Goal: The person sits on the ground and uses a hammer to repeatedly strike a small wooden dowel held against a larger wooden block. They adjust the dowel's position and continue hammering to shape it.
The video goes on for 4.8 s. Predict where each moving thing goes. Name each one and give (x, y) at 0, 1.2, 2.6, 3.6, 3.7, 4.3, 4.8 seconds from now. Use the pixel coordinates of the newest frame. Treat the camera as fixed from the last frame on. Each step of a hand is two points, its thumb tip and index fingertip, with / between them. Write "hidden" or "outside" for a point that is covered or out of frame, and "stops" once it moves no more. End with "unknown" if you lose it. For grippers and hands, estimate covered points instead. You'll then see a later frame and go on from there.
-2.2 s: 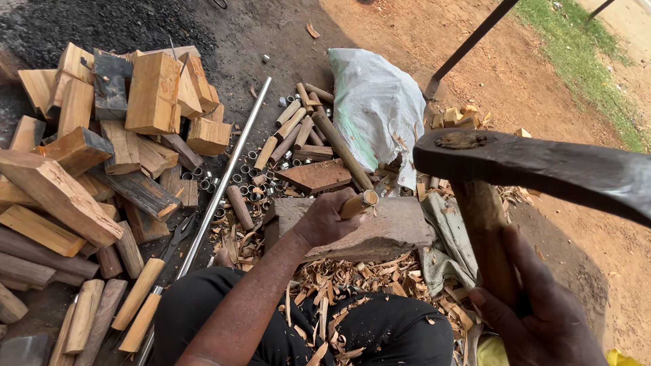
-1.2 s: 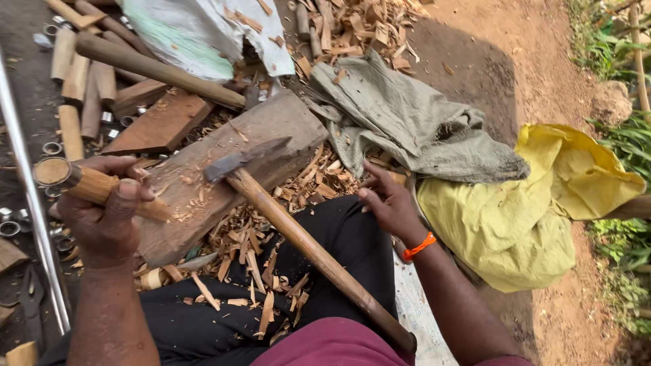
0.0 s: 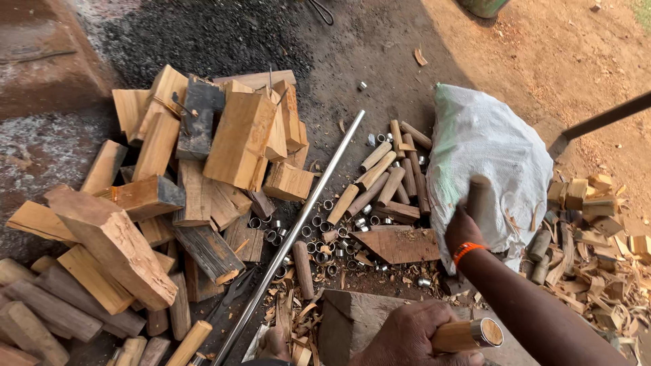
wooden dowel handle with metal ferrule: (458, 337) (454, 337) (418, 332) outside stops
small steel hammer with wooden handle: (476, 208) outside outside outside outside outside outside
left hand: (479, 351)/(451, 337) (467, 351)/(463, 341) (451, 336)/(440, 321) outside outside outside (402, 357)/outside
right hand: (463, 243)/(463, 229) outside outside outside/(455, 361) outside/(456, 361) outside/(450, 358) outside/(457, 360)

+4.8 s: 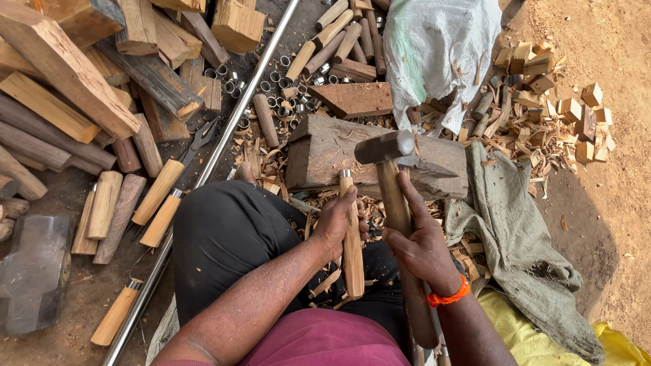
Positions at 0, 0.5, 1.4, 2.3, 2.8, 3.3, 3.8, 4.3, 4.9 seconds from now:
wooden dowel handle with metal ferrule: (351, 234) (349, 234) (350, 236) (349, 238) (348, 237) (346, 239) (342, 241) (368, 215) (443, 29)
adze with curved steel blade and wooden handle: (412, 183) (412, 183) (412, 183) (412, 183) (412, 183) (412, 183) (412, 183) (412, 183) (480, 293)
small steel hammer with wooden handle: (403, 232) (398, 234) (398, 238) (399, 235) (399, 236) (395, 240) (388, 249) (377, 271) (356, 270)
left hand: (352, 187)/(359, 207) (342, 185)/(356, 205) (342, 186)/(360, 199) (347, 187)/(354, 201) (338, 184)/(361, 192) (336, 183)/(358, 190) (335, 185)/(353, 197) (380, 230)/(375, 204) (364, 81)/(332, 40)
right hand: (382, 234)/(396, 173) (380, 236)/(393, 174) (380, 238)/(392, 178) (385, 237)/(395, 177) (382, 238)/(394, 179) (380, 241)/(389, 184) (374, 246)/(388, 192) (373, 279)/(374, 225) (404, 260)/(437, 225)

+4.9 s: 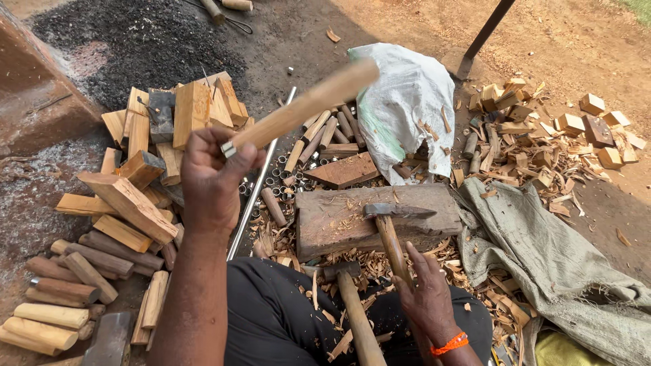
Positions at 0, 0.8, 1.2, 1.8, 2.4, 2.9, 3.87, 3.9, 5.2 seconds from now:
wooden dowel handle with metal ferrule: (302, 108) (301, 155) (304, 154) (289, 161) (286, 163) stops
adze with curved steel blade and wooden handle: (400, 269) (358, 231) (324, 201) (308, 203) (292, 209) (285, 215) (307, 223) (304, 220) (288, 215)
left hand: (262, 148)/(245, 133) (313, 148)/(314, 152) (304, 144)/(316, 139) (272, 140)/(301, 148) (262, 143)/(292, 149) (255, 141)/(291, 147) (253, 142)/(287, 145) (254, 141)/(288, 146) (279, 145)/(287, 144)
right hand: (393, 282)/(407, 241) (389, 279)/(385, 232) (385, 268)/(390, 217) (379, 273)/(376, 224) (372, 275)/(362, 227) (367, 275)/(354, 226) (370, 280)/(364, 233) (369, 279)/(362, 231) (366, 278)/(354, 227)

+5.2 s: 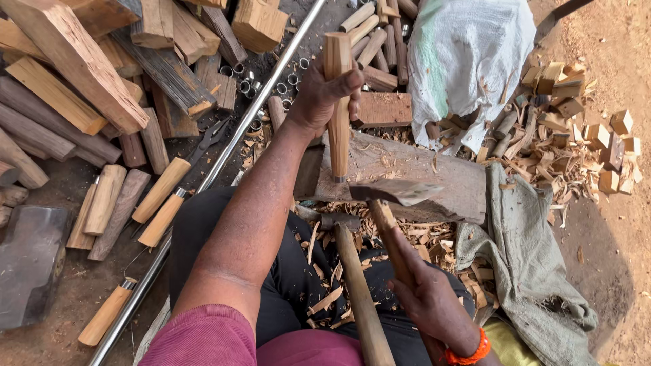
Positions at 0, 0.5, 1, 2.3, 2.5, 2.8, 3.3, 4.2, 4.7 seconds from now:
wooden dowel handle with metal ferrule: (339, 107) (337, 105) (399, 145) (383, 153) (404, 139) (383, 125) (387, 127) (382, 127) (388, 118)
adze with curved steel blade and wooden handle: (398, 254) (411, 254) (407, 250) (400, 244) (405, 242) (442, 235) (455, 216) (465, 216) (434, 207)
left hand: (353, 77)/(354, 73) (342, 62)/(354, 52) (425, 155)/(411, 140) (390, 133)/(402, 144) (409, 89)/(430, 111) (398, 69)/(398, 87) (417, 78)/(409, 109) (408, 71)/(405, 101) (412, 72)/(409, 101)
right hand: (388, 280)/(398, 221) (396, 278)/(407, 225) (393, 271)/(413, 225) (387, 266)/(421, 221) (396, 266)/(424, 221) (426, 269)/(454, 213) (434, 251)/(481, 182) (442, 244)/(494, 176) (417, 243)/(451, 180)

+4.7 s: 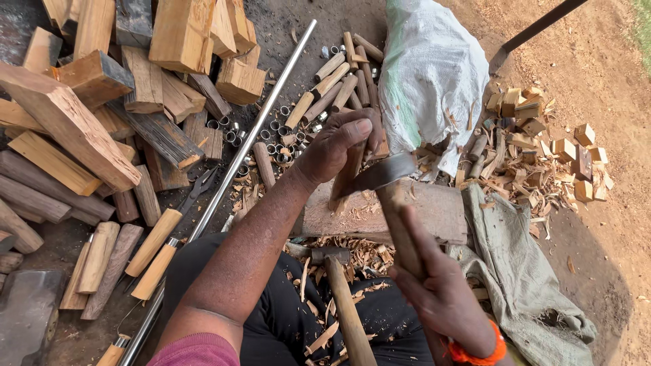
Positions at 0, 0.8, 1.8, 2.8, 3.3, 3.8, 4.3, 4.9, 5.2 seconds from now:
wooden dowel handle with metal ferrule: (350, 167) (346, 172) (348, 173) (338, 175) (349, 175) (347, 174) (345, 162) (342, 173) (347, 170)
adze with curved steel blade and wooden handle: (407, 242) (496, 253) (460, 252) (479, 258) (466, 255) (433, 249) (402, 258) (400, 266) (422, 256)
left hand: (363, 126)/(367, 149) (365, 134)/(364, 151) (370, 136)/(365, 148) (349, 136)/(349, 158) (374, 142)/(367, 149) (368, 142)/(363, 154) (350, 112)/(360, 126) (351, 117)/(355, 140) (366, 133)/(362, 146)
right hand: (396, 280)/(418, 215) (447, 276)/(510, 207) (429, 279)/(469, 219) (442, 296)/(482, 235) (434, 292)/(474, 231) (411, 278)/(440, 214) (386, 278)/(401, 225) (383, 282)/(403, 231) (406, 291)/(426, 230)

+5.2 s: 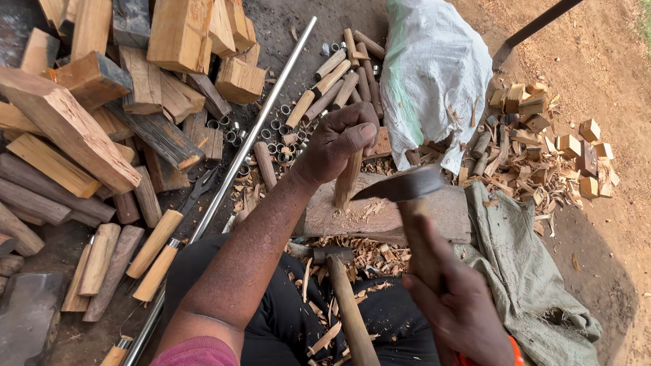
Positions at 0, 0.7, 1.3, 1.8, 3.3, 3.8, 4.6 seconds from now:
wooden dowel handle with metal ferrule: (350, 168) (344, 167) (345, 165) (339, 177) (348, 179) stops
adze with curved steel blade and wooden handle: (425, 254) (460, 250) (416, 237) (403, 256) (419, 249) (433, 251) (450, 258)
left hand: (370, 130)/(365, 143) (370, 129)/(366, 142) (377, 133)/(362, 142) (352, 122)/(356, 146) (364, 131)/(366, 151) (371, 138)/(371, 158) (368, 139)/(368, 158)
right hand: (410, 289)/(429, 227) (423, 277)/(468, 211) (404, 261)/(429, 198) (393, 274)/(403, 219) (404, 281)/(430, 213) (415, 285)/(448, 213) (426, 285)/(468, 215)

